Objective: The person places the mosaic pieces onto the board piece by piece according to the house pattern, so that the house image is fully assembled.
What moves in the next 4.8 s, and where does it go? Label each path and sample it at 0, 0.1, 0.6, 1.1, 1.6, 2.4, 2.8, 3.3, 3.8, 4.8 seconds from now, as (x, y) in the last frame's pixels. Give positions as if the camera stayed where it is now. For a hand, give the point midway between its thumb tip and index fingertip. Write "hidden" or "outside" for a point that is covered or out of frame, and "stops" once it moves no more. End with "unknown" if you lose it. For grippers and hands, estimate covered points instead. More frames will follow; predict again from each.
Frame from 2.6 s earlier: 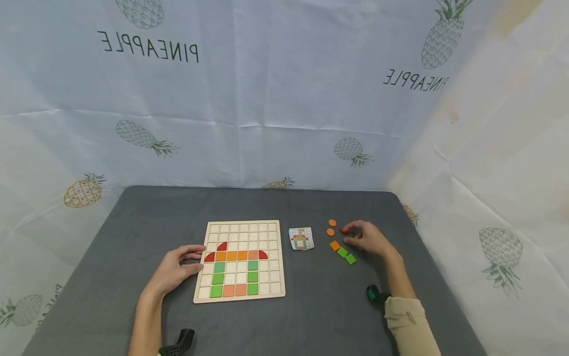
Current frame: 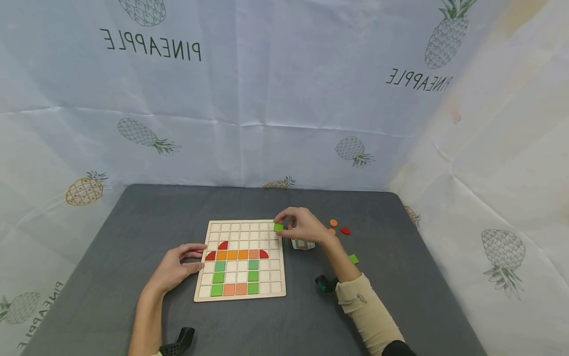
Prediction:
green square tile: (278, 227) (274, 227) (244, 237) (233, 245) stops
right hand: (275, 230) (271, 230) (240, 242) (228, 251) (231, 251) (266, 230) (294, 222) (324, 226) (343, 246) (355, 267)

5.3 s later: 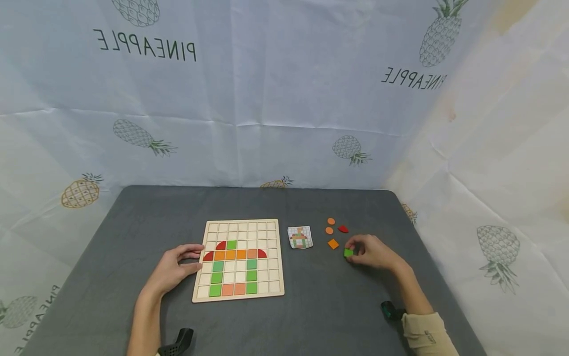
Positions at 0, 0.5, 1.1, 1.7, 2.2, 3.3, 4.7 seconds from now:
green square tile: (349, 253) (335, 242) (299, 230) (261, 233) (243, 242) stops
right hand: (349, 258) (334, 247) (296, 234) (258, 236) (237, 247) (238, 248) (334, 223)

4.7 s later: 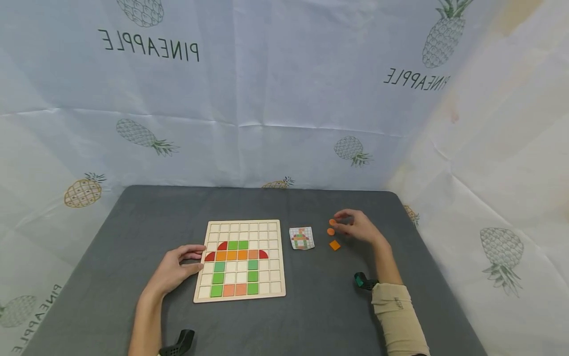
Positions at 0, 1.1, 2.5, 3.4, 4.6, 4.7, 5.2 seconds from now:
red quarter-circle tile: hidden (345, 230) (314, 225) (264, 238) (251, 242) stops
right hand: (336, 224) (347, 233) (313, 229) (262, 242) (248, 247) stops

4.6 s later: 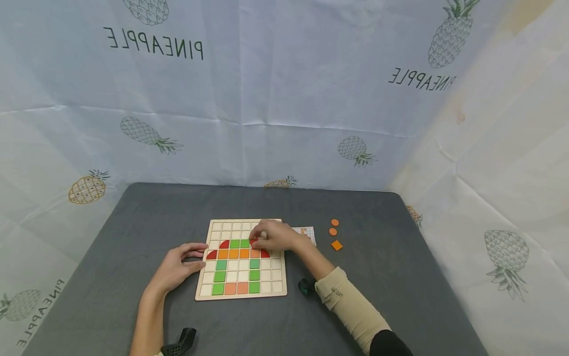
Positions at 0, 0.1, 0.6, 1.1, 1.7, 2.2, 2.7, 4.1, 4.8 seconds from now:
orange square tile: (337, 245) (337, 245) (337, 245) (337, 245) (337, 245) (337, 245) hidden (336, 246) (312, 232)
right hand: (250, 246) (249, 247) (251, 245) (254, 248) (275, 237) (301, 235) (329, 246) (335, 250) (310, 237)

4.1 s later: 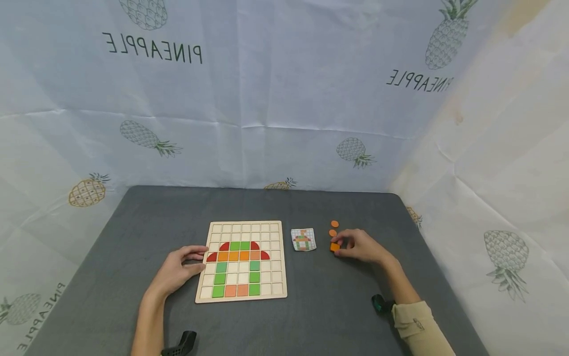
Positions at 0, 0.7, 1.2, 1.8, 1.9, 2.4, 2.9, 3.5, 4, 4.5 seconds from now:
orange square tile: (335, 247) (311, 233) (281, 227) (254, 233) (251, 234) (245, 235) stops
right hand: (335, 252) (309, 239) (279, 231) (250, 237) (247, 238) (241, 238) (242, 238) (263, 227) (298, 217) (327, 220)

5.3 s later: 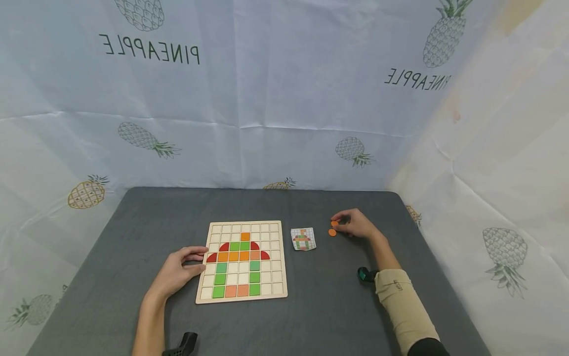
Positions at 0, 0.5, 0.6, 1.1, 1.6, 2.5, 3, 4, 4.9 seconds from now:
orange round tile: (334, 223) (335, 222) (334, 221) (313, 214) (282, 215) (247, 226) stops
right hand: (334, 226) (333, 224) (332, 224) (311, 217) (279, 217) (242, 231) (243, 232) (242, 231) (294, 220)

